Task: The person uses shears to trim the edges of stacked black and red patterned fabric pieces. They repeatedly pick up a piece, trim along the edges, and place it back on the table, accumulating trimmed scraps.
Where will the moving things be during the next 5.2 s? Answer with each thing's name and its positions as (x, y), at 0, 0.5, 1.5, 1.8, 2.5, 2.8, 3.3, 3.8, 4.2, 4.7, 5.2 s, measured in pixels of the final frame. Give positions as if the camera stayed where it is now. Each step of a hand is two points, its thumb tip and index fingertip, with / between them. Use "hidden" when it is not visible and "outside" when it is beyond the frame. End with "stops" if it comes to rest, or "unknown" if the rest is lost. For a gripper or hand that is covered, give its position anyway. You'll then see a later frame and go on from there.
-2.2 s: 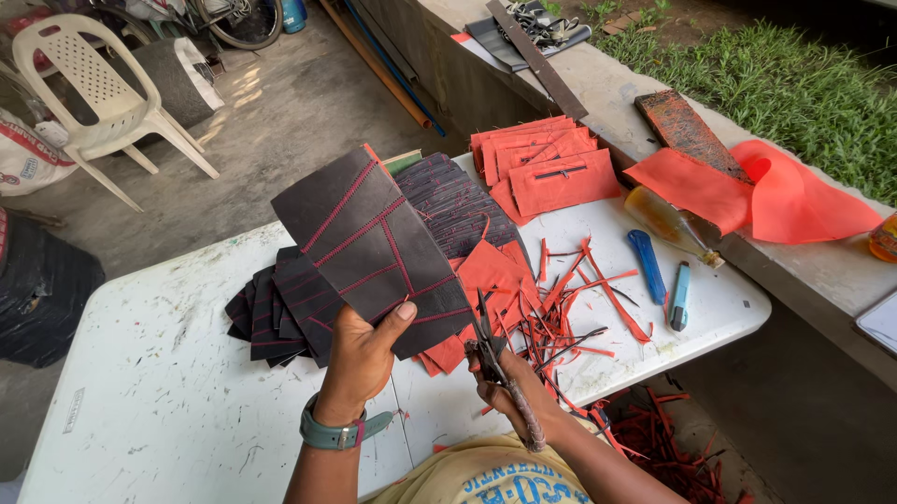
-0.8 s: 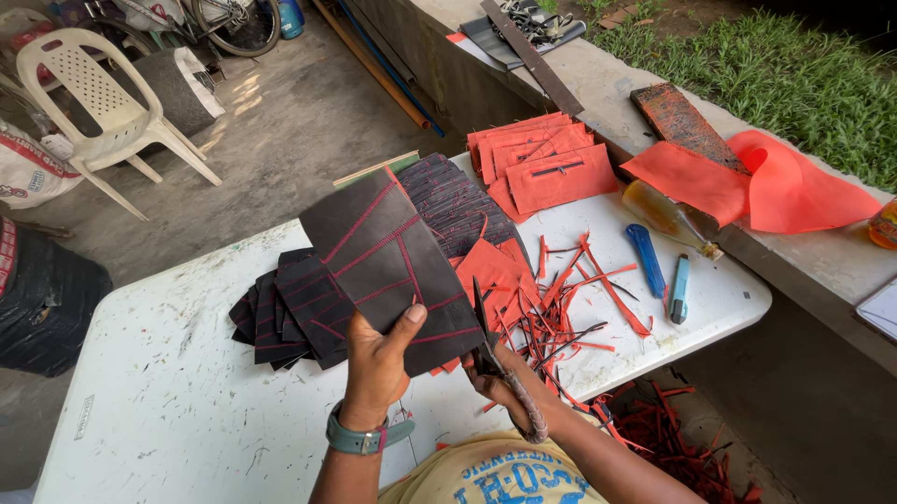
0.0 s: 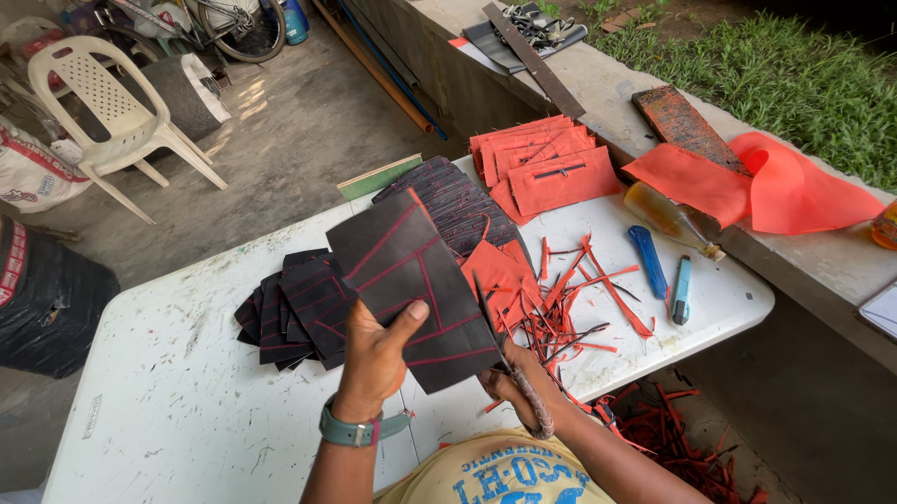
large metal shears with wrapped handle: (500, 350) (507, 351) (505, 329) (504, 324) (507, 333) (506, 337) (514, 345) (555, 320) (561, 318) (583, 324) (586, 318)
black panel with red stitching: (412, 290) (423, 299) (446, 337) (461, 346) (457, 353) (433, 324) (460, 343) (298, 315) (312, 318) stops
black red-stitched panel with orange zippered back: (495, 280) (495, 280) (495, 280) (495, 280) (495, 280) (495, 280) (495, 280) (495, 280) (495, 280) (495, 280) (454, 274)
left hand: (421, 307)/(407, 268) (432, 317)/(422, 283) (437, 321)/(420, 275) (450, 329)/(433, 290) (450, 335)/(436, 290) (422, 322)/(399, 283) (452, 331)/(440, 294) (292, 301)/(277, 274) (439, 355)/(443, 337) (469, 313)/(468, 312) (497, 324)/(480, 288)
right hand: (486, 375)/(484, 372) (486, 372)/(493, 373) (488, 354)/(473, 334) (485, 348)/(476, 306) (488, 352)/(492, 359) (508, 369)/(485, 340) (489, 357)/(486, 351) (539, 333)/(543, 348) (549, 336)/(563, 345) (597, 332)/(610, 320) (602, 327)/(613, 311)

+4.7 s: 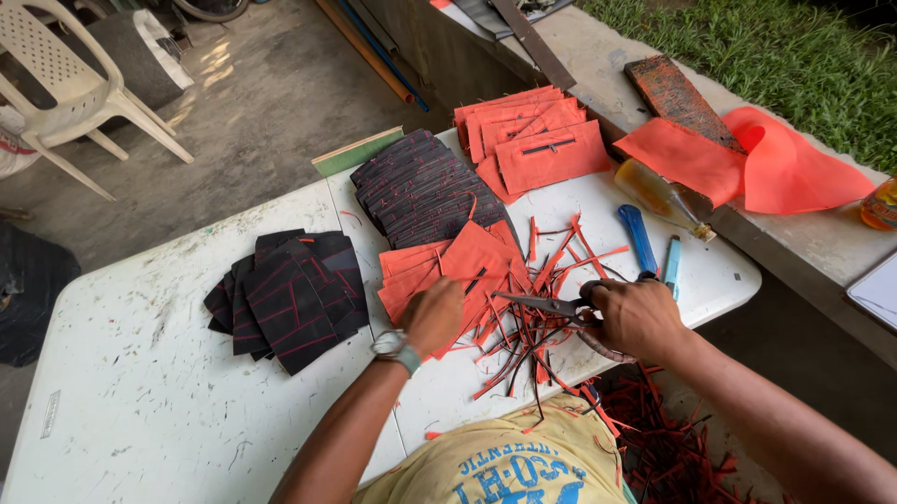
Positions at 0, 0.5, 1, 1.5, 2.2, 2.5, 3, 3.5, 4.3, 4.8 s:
large metal shears with wrapped handle: (572, 308) (575, 302) (597, 331) (555, 323) (596, 327) (574, 350) (608, 307) (542, 298) (537, 296) (568, 304)
black red-stitched panel with orange zippered back: (467, 274) (467, 271) (468, 295) (474, 333) (469, 330) (468, 331) (479, 322) (473, 303) stops
left hand: (455, 298)/(454, 297) (485, 309)/(467, 272) (453, 364)/(471, 353) (463, 362)/(465, 360) (470, 357)/(466, 361) (467, 348)/(465, 347) (499, 367)/(471, 333) (461, 351)/(449, 325) (472, 344)/(469, 344) (469, 358)/(466, 358)
right hand: (586, 317)/(599, 304) (591, 311)/(602, 295) (613, 344)/(627, 331) (575, 330)/(585, 315) (620, 341)/(632, 321) (600, 362)/(595, 327) (628, 325)/(634, 302) (564, 304)/(576, 303) (551, 297)/(569, 295) (592, 311)/(605, 299)

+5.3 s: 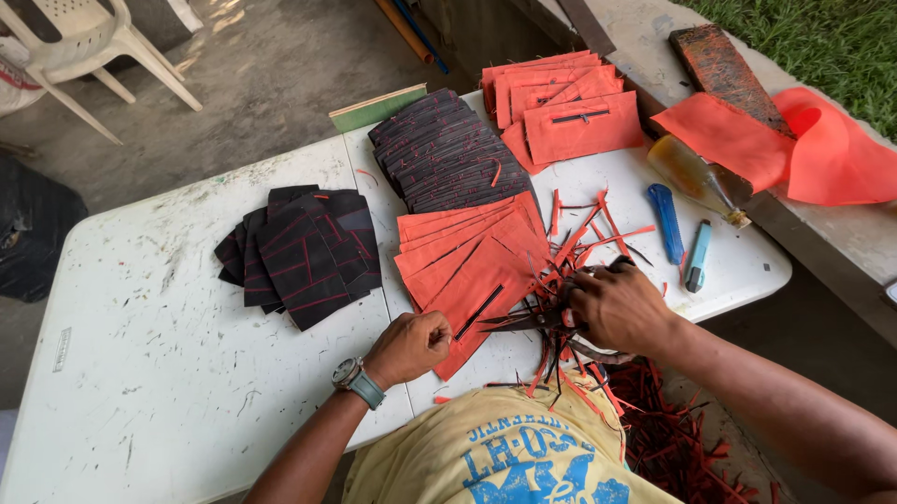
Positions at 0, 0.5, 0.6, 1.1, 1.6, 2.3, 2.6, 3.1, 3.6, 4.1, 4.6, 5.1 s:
large metal shears with wrapped handle: (547, 319) (555, 327) (568, 326) (573, 319) (555, 323) (532, 327) (570, 324) (619, 287) (613, 238) (506, 293) stops
black red-stitched panel with orange zippered back: (474, 305) (470, 312) (470, 315) (475, 299) (478, 299) (475, 304) (473, 305) (504, 258) (452, 264) (382, 236) stops
left hand: (446, 337)/(442, 336) (452, 325)/(452, 328) (459, 324)/(457, 330) (482, 337)/(480, 341) (470, 323)/(465, 326) (462, 325)/(459, 328) (479, 341)/(451, 339) (471, 311)/(464, 305) (502, 306)/(510, 281) (445, 232)/(442, 202) (446, 238)/(433, 207) (444, 236)/(436, 228)
right hand: (575, 315)/(571, 299) (586, 312)/(593, 309) (602, 313)/(609, 310) (600, 311)/(618, 309) (593, 308)/(603, 311) (552, 322)/(570, 315) (601, 315)/(608, 313) (606, 321)/(597, 313) (585, 268)/(573, 273) (491, 325)/(489, 309) (488, 314)/(491, 305) (489, 313)/(491, 322)

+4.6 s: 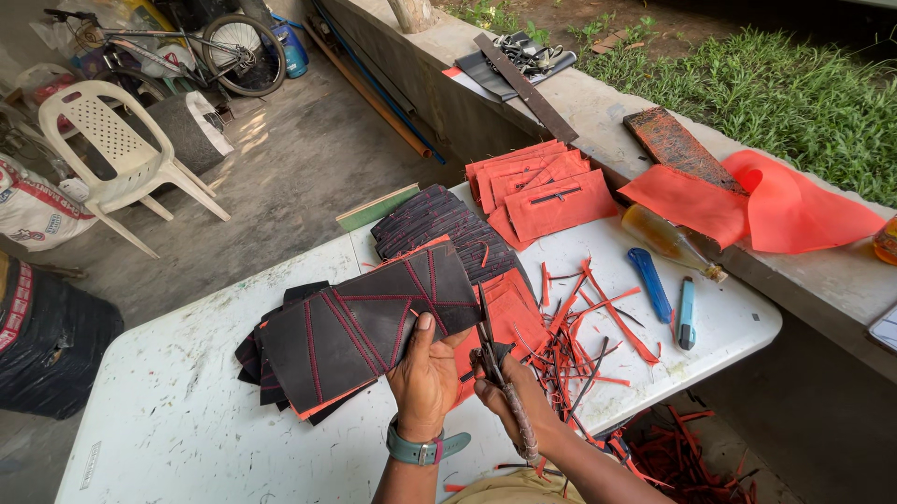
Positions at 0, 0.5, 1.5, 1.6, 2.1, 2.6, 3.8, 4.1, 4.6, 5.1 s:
large metal shears with wrapped handle: (492, 358) (492, 358) (508, 358) (508, 358) (501, 363) (487, 371) (490, 378) (494, 382) (495, 381) (502, 383)
black red-stitched panel with orange zippered back: (371, 326) (376, 320) (392, 357) (392, 354) (347, 284) (373, 289) (370, 294) (379, 289) (401, 316) (415, 334)
left hand: (427, 317)/(413, 291) (427, 315)/(420, 309) (449, 354)/(443, 329) (447, 353)/(441, 330) (384, 325)/(379, 302) (402, 325)/(401, 306) (401, 329)/(401, 315) (404, 323)/(403, 308) (422, 345)/(420, 329) (434, 363)/(433, 341)
right hand: (479, 385)/(482, 376) (481, 384)/(484, 392) (487, 374)/(489, 378) (487, 372)/(492, 381) (493, 400)/(485, 386) (481, 409)/(476, 390) (488, 409)/(491, 407) (492, 411)/(497, 414) (486, 407)/(490, 400) (490, 407)/(492, 405)

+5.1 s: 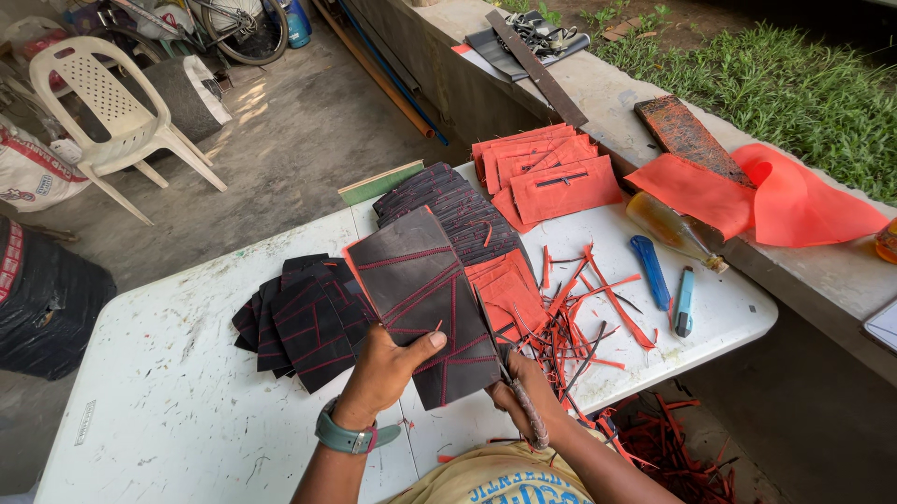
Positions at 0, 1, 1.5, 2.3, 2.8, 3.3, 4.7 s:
large metal shears with wrapped handle: (503, 361) (513, 375) (509, 359) (509, 355) (556, 299) (499, 343) (500, 358)
black red-stitched panel with orange zippered back: (422, 307) (441, 331) (462, 365) (463, 383) (421, 400) (372, 309) (390, 330)
left hand: (440, 337)/(439, 315) (434, 313)/(438, 293) (454, 343)/(458, 325) (457, 353)/(462, 326) (474, 373)/(474, 318) (441, 307)/(436, 295) (455, 324)/(448, 300)
right hand: (490, 384)/(492, 382) (479, 382)/(476, 375) (487, 382)/(481, 365) (494, 375)/(490, 382) (522, 352)/(498, 316) (486, 378)/(481, 362) (481, 366)/(483, 376)

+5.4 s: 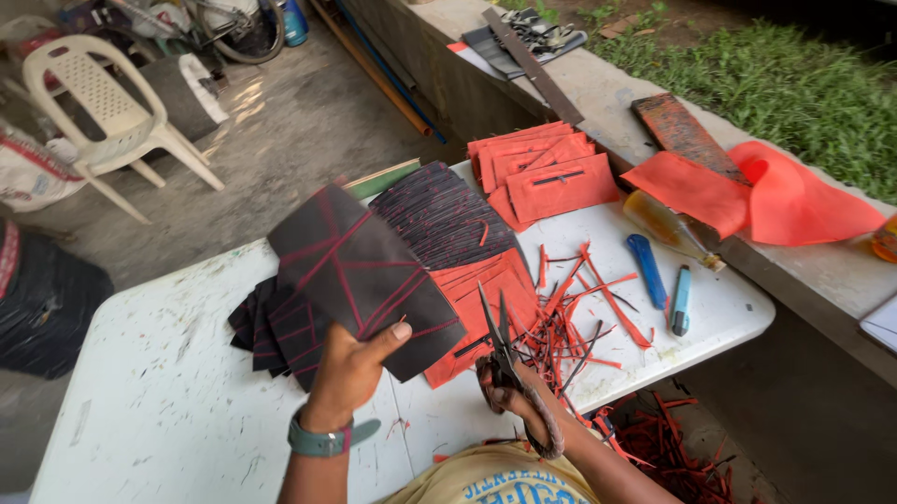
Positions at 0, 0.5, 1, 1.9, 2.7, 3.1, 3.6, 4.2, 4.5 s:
large metal shears with wrapped handle: (503, 358) (488, 364) (493, 366) (499, 368) (499, 366) (504, 367) (495, 346) (506, 337) (528, 330)
black red-stitched panel with orange zippered back: (366, 281) (376, 278) (382, 278) (407, 297) (419, 309) (431, 325) (448, 370) (459, 378) (467, 375)
left hand: (404, 326)/(401, 300) (418, 325)/(414, 308) (420, 326)/(418, 314) (431, 332)/(429, 314) (440, 342)/(438, 322) (439, 347)/(437, 315) (443, 347)/(440, 315) (454, 357)/(453, 322) (473, 365)/(469, 329)
right hand: (494, 393)/(486, 385) (474, 402)/(472, 386) (487, 399)/(485, 395) (488, 402)/(484, 392) (484, 399)/(481, 386) (482, 387)/(491, 393) (479, 372)/(462, 332) (485, 354)/(483, 359) (512, 340)/(512, 356)

